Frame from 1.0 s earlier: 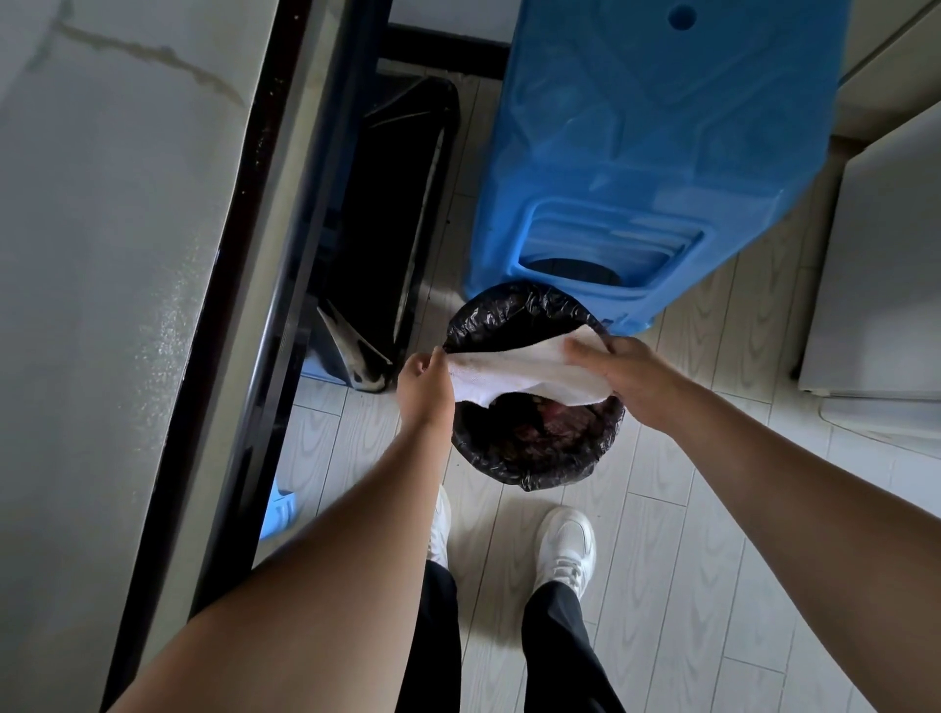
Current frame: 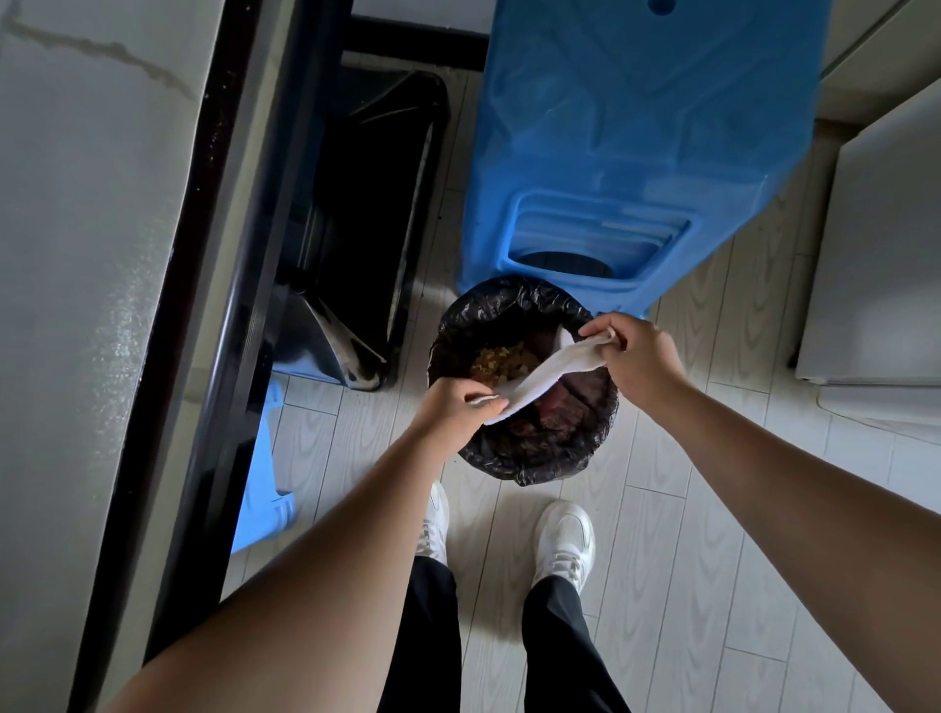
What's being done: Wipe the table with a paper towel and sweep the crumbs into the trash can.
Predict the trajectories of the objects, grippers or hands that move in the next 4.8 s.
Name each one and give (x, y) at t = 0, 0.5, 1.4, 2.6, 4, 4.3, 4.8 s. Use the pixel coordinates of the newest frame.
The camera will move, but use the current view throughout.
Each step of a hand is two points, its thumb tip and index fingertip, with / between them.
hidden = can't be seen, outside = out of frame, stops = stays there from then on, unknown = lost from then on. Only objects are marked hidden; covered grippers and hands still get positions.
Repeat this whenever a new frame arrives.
white paper towel: (541, 378) (533, 396) (522, 429) hidden hidden hidden outside
left hand: (506, 397)/(496, 393) (454, 351)/(452, 404) (440, 414)/(446, 420) unknown
right hand: (613, 345)/(582, 335) (594, 332)/(597, 345) (599, 418)/(588, 425) unknown

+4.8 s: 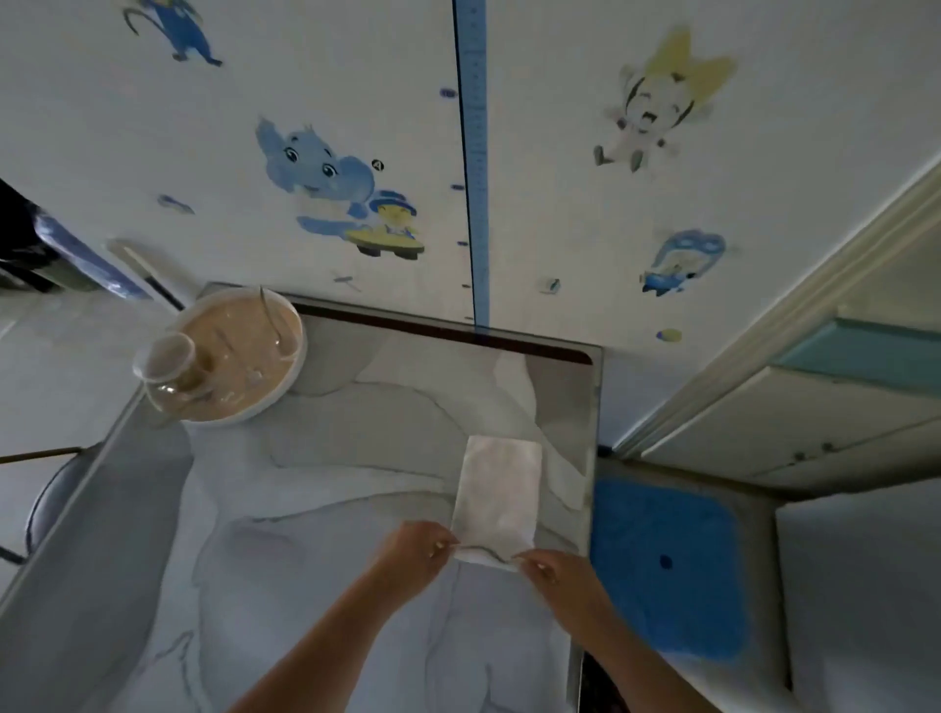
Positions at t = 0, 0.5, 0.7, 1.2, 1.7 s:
white paper towel: (497, 500) (496, 477) (496, 478) (504, 463) (543, 358)
left hand: (451, 545)/(458, 544) (462, 440)/(466, 432) (455, 446)/(440, 445) (483, 465)/(477, 475) (508, 362)/(493, 363)
right hand: (518, 556)/(512, 561) (526, 441)/(527, 435) (535, 463)/(551, 467) (523, 470)/(528, 477) (568, 379)/(574, 388)

